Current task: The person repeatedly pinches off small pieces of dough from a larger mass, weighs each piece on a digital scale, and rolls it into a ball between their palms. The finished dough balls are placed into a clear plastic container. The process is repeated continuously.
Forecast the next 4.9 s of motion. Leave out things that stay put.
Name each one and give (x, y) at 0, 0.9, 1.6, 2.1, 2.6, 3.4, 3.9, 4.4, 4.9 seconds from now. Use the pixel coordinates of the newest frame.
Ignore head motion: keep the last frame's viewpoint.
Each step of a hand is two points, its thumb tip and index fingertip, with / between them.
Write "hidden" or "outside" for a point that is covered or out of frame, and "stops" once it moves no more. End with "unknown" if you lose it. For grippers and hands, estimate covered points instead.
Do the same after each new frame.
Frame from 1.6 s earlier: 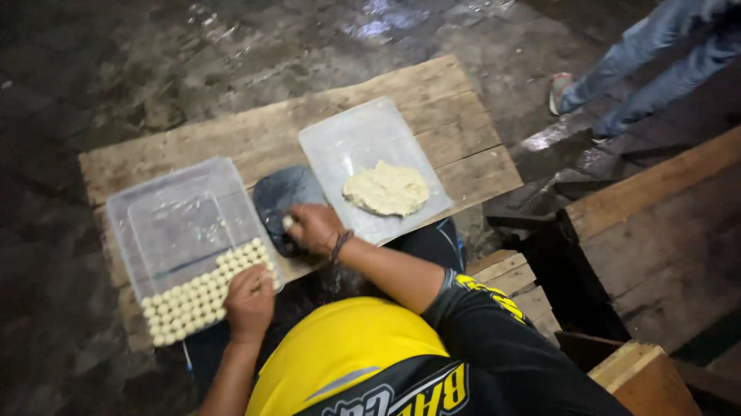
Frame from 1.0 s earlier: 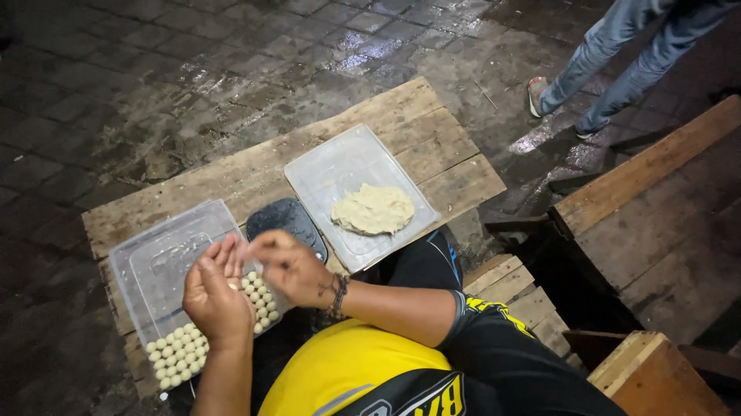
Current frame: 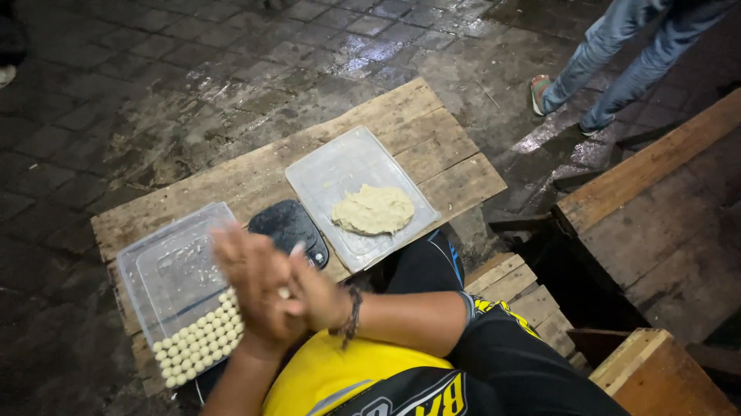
small pale dough ball: (284, 294) hidden (286, 288) hidden hidden (292, 261) (221, 299) stops
left hand: (292, 303)/(262, 240) (272, 304)/(242, 238) (307, 303)/(271, 231) (306, 307)/(277, 243) (351, 308)/(308, 240) (296, 262)/(291, 256) (226, 304)/(218, 298) (226, 302)/(223, 300) (290, 303)/(288, 292)
right hand: (297, 251)/(250, 275) (284, 261)/(228, 293) (283, 245)/(277, 294) (293, 254)/(253, 255) (309, 213)/(259, 214) (300, 226)/(275, 231) (352, 222)/(346, 221) (406, 209)/(408, 209) (397, 225)/(409, 220)

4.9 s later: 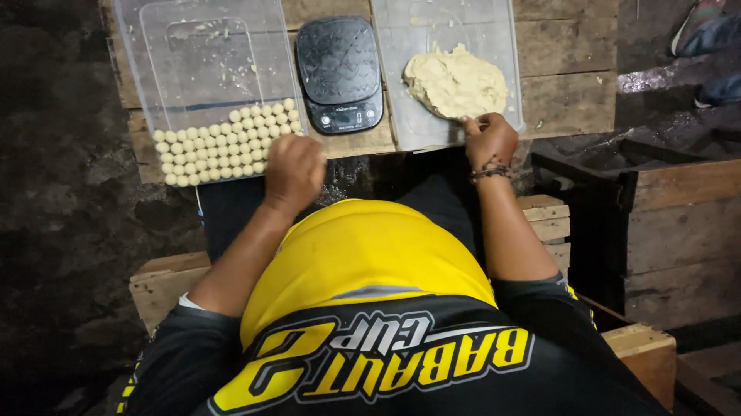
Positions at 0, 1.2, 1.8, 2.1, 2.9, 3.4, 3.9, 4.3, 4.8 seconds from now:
small pale dough ball: hidden hidden (482, 111) (414, 90) (344, 81) stops
left hand: (319, 157)/(322, 145) (336, 176)/(339, 168) (333, 177)/(334, 169) stops
right hand: (465, 119)/(481, 120) (459, 118)/(465, 119) (481, 111)/(490, 105) (414, 91)/(417, 83) (383, 70)/(377, 53) (451, 107)/(455, 101) (466, 115)/(470, 113) (478, 111)/(478, 109) (398, 89)/(390, 76)

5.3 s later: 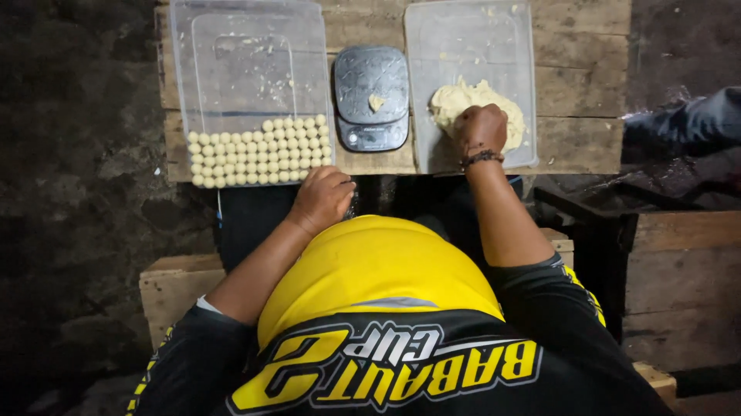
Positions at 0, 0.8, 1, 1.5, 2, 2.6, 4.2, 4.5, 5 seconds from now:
small pale dough ball: (375, 102) (371, 100) (326, 126) hidden hidden hidden hidden hidden hidden
left hand: (353, 192)/(355, 187) (331, 164)/(334, 155) (303, 106)/(320, 90) (417, 157)/(423, 95) (426, 197)/(416, 69) (454, 228)/(468, 111) (454, 190)/(433, 79) (451, 181)/(439, 82) (462, 203)/(471, 116)
right hand: (464, 118)/(466, 118) (370, 105)/(373, 91) (332, 131)/(327, 117) (428, 100)/(388, 53) (464, 127)/(408, 79) (502, 121)/(456, 140) (501, 103)/(421, 55) (467, 107)/(388, 80) (444, 112)/(388, 91)

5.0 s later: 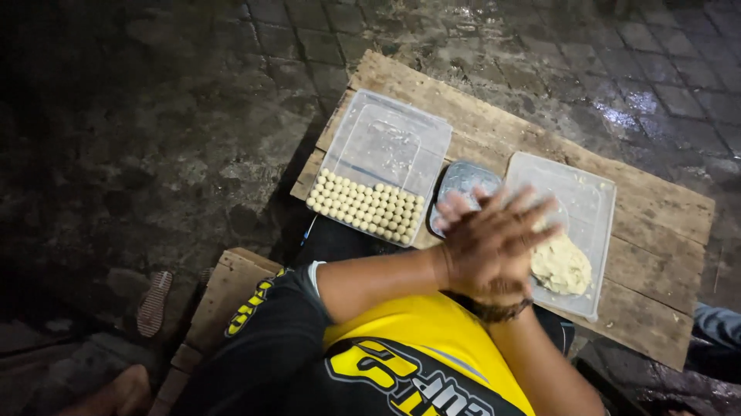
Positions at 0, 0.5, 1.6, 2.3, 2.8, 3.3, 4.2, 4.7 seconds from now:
small pale dough ball: hidden hidden hidden (445, 199) (372, 176) (370, 178) stops
left hand: (535, 286)/(564, 224) (533, 291)/(556, 218) (520, 268)/(544, 195) (439, 201)/(439, 200) (372, 179)/(370, 182) (365, 187)/(369, 188) (419, 274)/(420, 276) (416, 268)/(416, 268)
right hand: (539, 219)/(503, 191) (575, 205)/(521, 201) (534, 253)/(533, 204) (523, 221)/(496, 204) (538, 245)/(523, 241) (546, 266)/(549, 267) (536, 271)/(538, 274) (534, 266)/(538, 269)

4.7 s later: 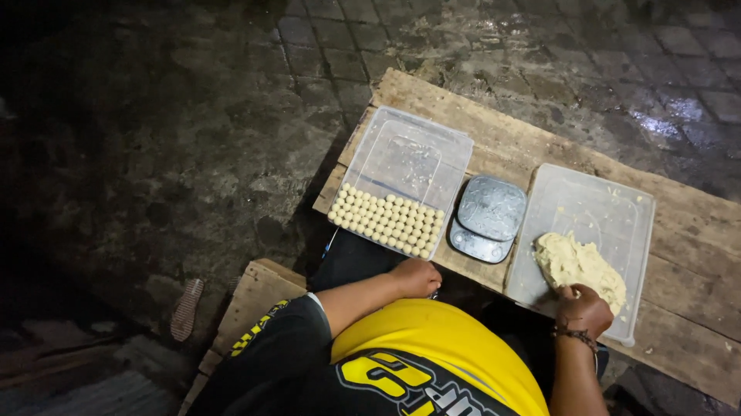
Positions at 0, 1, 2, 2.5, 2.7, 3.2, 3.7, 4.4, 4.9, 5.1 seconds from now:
right hand: (565, 286)/(570, 289) (570, 292)/(576, 293) (494, 220)/(495, 217) (526, 231)/(528, 215) (564, 260)/(569, 253) (571, 290)/(576, 285) (545, 270)/(548, 270) (546, 252)/(552, 247) (499, 232)/(495, 222) (515, 233)/(507, 214)

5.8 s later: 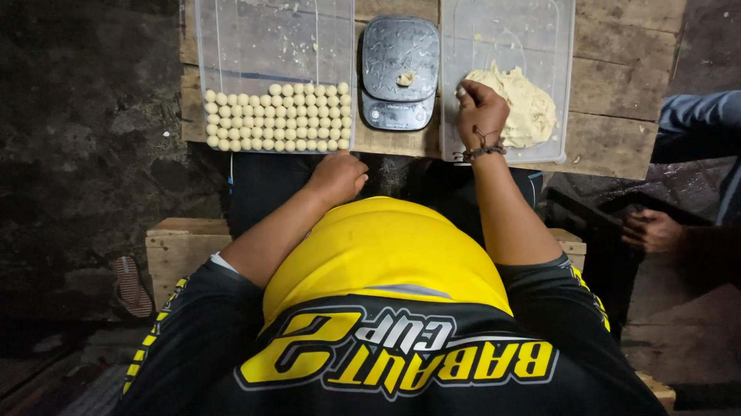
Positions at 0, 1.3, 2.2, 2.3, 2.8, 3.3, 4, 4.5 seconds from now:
left hand: (367, 179)/(366, 171) (365, 177)/(363, 175) (367, 178)/(365, 172) (368, 177)/(367, 172) (368, 147)/(369, 144) (347, 65)/(370, 67) (448, 188)/(463, 77) (463, 218)/(511, 86)
right hand: (462, 95)/(462, 82) (424, 96)/(421, 73) (467, 85)/(473, 81) (438, 91)/(438, 74) (402, 82)/(405, 73) (363, 128)/(353, 117) (474, 97)/(445, 27) (489, 125)/(436, 52)

